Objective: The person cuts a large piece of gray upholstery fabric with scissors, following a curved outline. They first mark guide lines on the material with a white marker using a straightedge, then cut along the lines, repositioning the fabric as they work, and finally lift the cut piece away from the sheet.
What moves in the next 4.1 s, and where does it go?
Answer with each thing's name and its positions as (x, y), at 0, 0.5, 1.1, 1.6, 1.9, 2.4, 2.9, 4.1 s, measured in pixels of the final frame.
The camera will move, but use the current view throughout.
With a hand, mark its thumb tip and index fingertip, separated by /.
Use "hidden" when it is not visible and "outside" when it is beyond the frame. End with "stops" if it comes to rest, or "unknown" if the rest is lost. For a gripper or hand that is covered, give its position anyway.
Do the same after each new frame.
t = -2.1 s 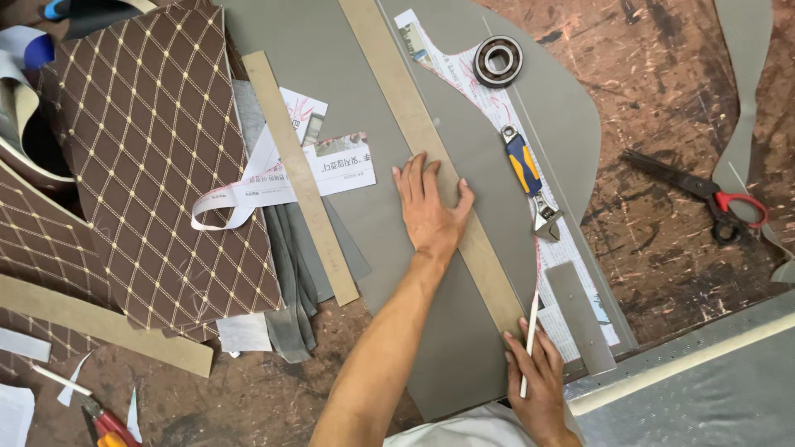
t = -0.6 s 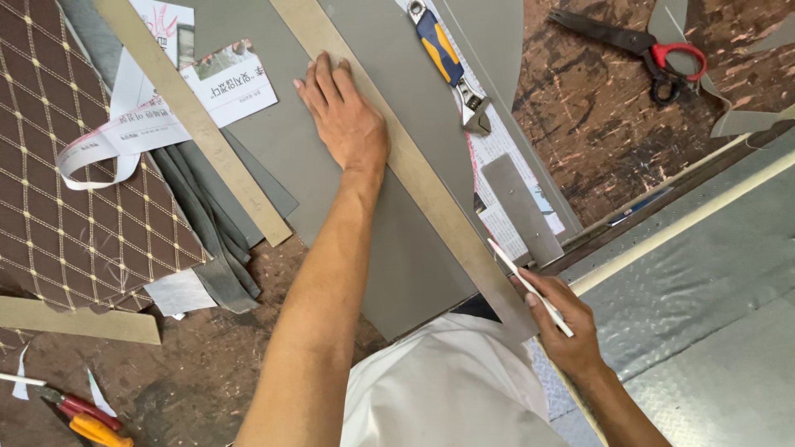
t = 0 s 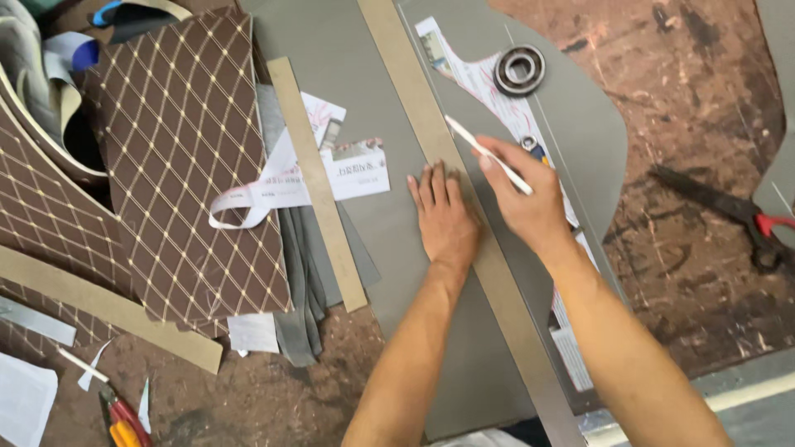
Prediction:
long tan straightedge: (460, 199) (446, 179) (450, 190) (463, 218) (462, 209) (449, 173) (462, 199) hidden
white marker pen: (488, 155) (441, 73) (560, 222) (589, 373) (496, 174) (418, 31) (673, 307) hidden
large gray upholstery fabric: (453, 236) (453, 236) (453, 236) (453, 236) (453, 236) (453, 236) (453, 236) (458, 256)
left hand: (463, 200)/(453, 169) (461, 213)/(453, 179) (461, 205)/(453, 173) (439, 157)/(433, 150) (436, 166)/(407, 67) (438, 173)/(412, 78) (439, 165)/(414, 68) (466, 392)/(465, 373)
right hand: (487, 162)/(483, 142) (434, 73)/(429, 55) (561, 232)/(545, 210) (587, 374)/(584, 350) (497, 187)/(493, 164) (408, 27)/(406, 10) (639, 332)/(634, 296) unknown

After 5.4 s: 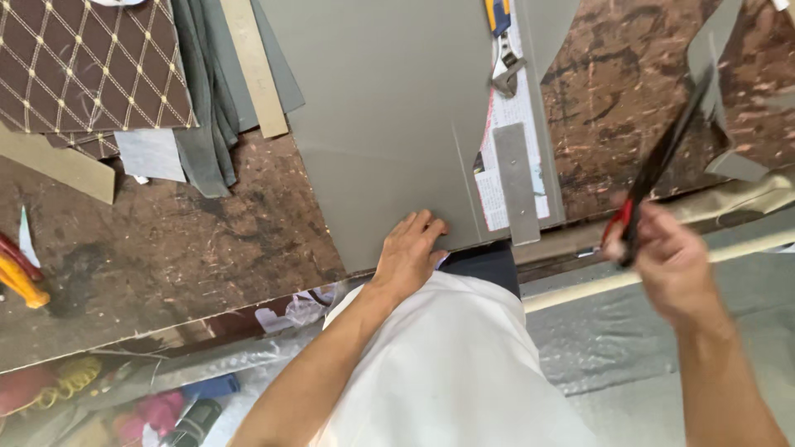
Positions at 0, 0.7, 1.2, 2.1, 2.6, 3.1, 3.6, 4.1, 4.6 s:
red and black scissors: (648, 176) (493, 307) (492, 303) (491, 299) (488, 287) (484, 274) (480, 264) (476, 252) (474, 247)
large gray upholstery fabric: (391, 112) (383, 122) (384, 124) (378, 126) (380, 119) (383, 118) (382, 113) stops
left hand: (444, 257)/(444, 233) (442, 255)/(443, 237) (440, 258)/(440, 250) stops
right hand: (619, 251)/(619, 205) (492, 367)/(490, 347) (483, 357)/(488, 340) (477, 349)/(486, 336) (471, 336)/(482, 323) (466, 321)/(477, 308) (460, 308)/(473, 295) (457, 294)/(469, 282) (455, 290)/(466, 278)

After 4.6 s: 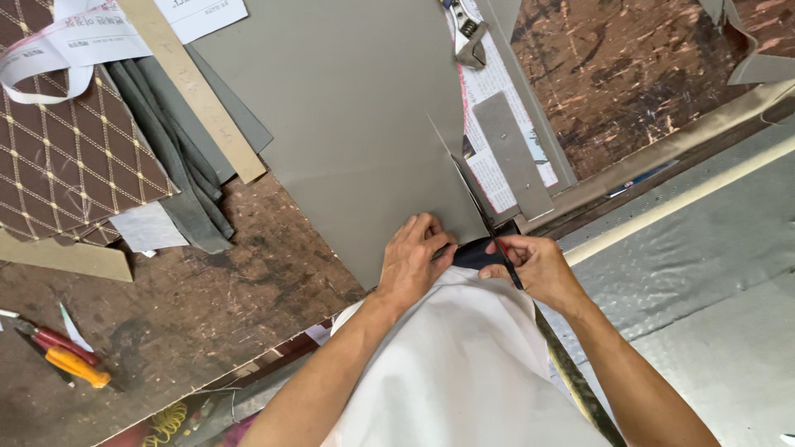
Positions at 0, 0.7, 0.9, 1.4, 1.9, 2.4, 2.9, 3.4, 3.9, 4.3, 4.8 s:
red and black scissors: (489, 227) (484, 225) (485, 224) (481, 239) (449, 239) (445, 235) (445, 235) (448, 227) (455, 219) (458, 208) (464, 197)
large gray upholstery fabric: (360, 112) (343, 81) (343, 81) (343, 81) (342, 83) (343, 90) (342, 86) (342, 83) (346, 78) (351, 76) (351, 73)
left hand: (452, 252)/(451, 245) (431, 114)/(420, 88) (457, 53)/outside (469, 52)/outside (430, 156)/(400, 85) (432, 159)/(401, 88) stops
right hand: (481, 275)/(490, 259) (476, 274)/(484, 257) (474, 275)/(482, 256) (464, 283)/(474, 266) (428, 286)/(436, 273) (418, 278)/(428, 271) (415, 279)/(427, 273) (418, 270)/(430, 264) (427, 263)/(439, 255) (431, 254)/(443, 246) (441, 246)/(449, 235)

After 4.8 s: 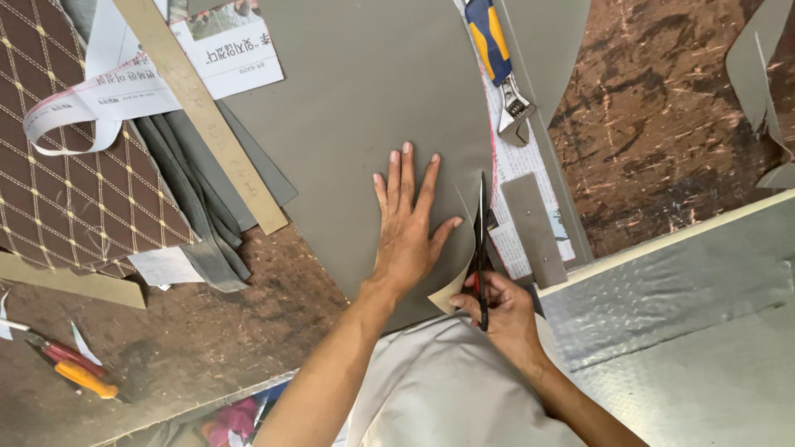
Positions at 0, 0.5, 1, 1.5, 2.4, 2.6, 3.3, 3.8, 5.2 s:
red and black scissors: (481, 251) (488, 241) (492, 227) (493, 208) (494, 183) (496, 181) (497, 157) (499, 141) (496, 91)
large gray upholstery fabric: (383, 127) (382, 124) (381, 121) (381, 117) (378, 112) (378, 110) (378, 106) (375, 103) (368, 96)
right hand: (454, 298)/(463, 286) (463, 290)/(473, 274) (471, 280)/(481, 263) (473, 264)/(483, 249) (480, 242)/(488, 226) (482, 237)/(491, 223) (485, 215)/(492, 207) (490, 202)/(495, 191) (499, 155)/(504, 142)

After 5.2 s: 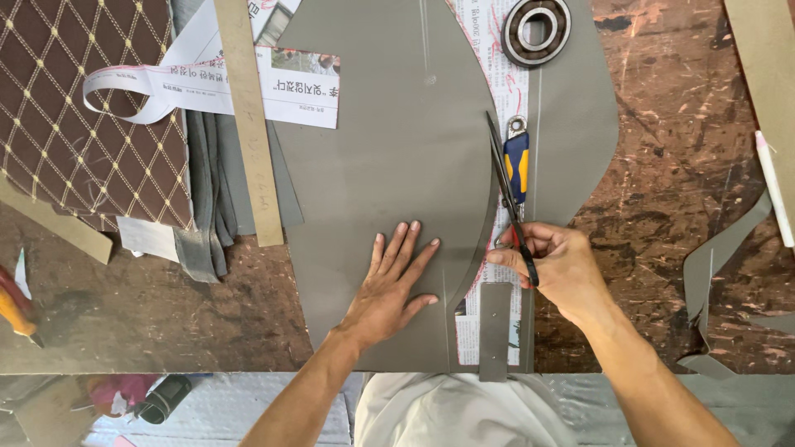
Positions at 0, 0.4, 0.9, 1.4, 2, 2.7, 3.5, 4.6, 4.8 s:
red and black scissors: (511, 205) (512, 191) (515, 176) (511, 159) (510, 143) (509, 117) (503, 97) (499, 72) (500, 73)
left hand: (436, 303)/(435, 241) (436, 301)/(434, 241) (436, 302)/(436, 241) (435, 303)/(435, 242) (436, 303)/(435, 242) (439, 303)/(437, 242) (439, 304)/(439, 242) (447, 319)/(442, 245) (446, 310)/(442, 243)
right hand: (494, 258)/(501, 247) (498, 243)/(505, 232) (503, 231)/(512, 220) (500, 217)/(509, 204) (503, 200)/(511, 187) (500, 173)/(510, 162) (498, 155)/(510, 142) (500, 132)/(514, 119) (496, 133)/(510, 120)

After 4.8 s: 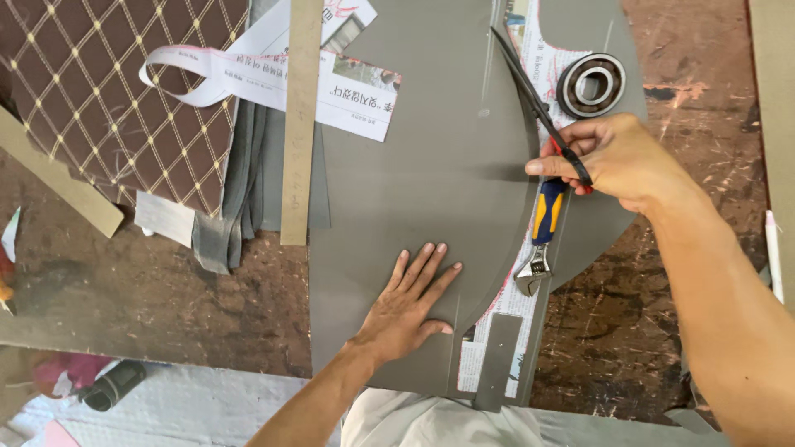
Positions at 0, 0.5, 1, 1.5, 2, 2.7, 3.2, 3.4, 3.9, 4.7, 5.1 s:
red and black scissors: (544, 114) (533, 155) (494, 135) (489, 132) (494, 105) (502, 69) (507, 45) (506, 46) (666, 108) (577, 84) (665, 159)
large gray upholstery fabric: (431, 171) (433, 125) (432, 113) (432, 118) (434, 123) (436, 121) (436, 125) (435, 127) (430, 111) (429, 100) (433, 103)
round metal ball bearing: (591, 86) (591, 86) (591, 86) (591, 86) (591, 86) (591, 86) (591, 86) (591, 86) (591, 86) (566, 95) (563, 95)
left hand: (452, 331)/(458, 264) (367, 260)/(356, 246) (357, 271)/(353, 258) (358, 274)/(354, 262) (357, 278)/(354, 265) (358, 281)/(356, 268) (358, 280)/(356, 269) (360, 282)/(356, 270) (364, 250)/(355, 215) (508, 106)/(541, 60) (525, 129)/(550, 81)
right hand: (532, 169)/(544, 159) (511, 214)/(516, 201) (465, 179)/(472, 180) (458, 175)/(466, 176) (461, 154)/(470, 156) (468, 114)/(477, 119) (471, 90)/(481, 98) (471, 89)/(480, 97) (601, 163)/(649, 141) (533, 129)/(606, 83) (588, 200)/(662, 171)

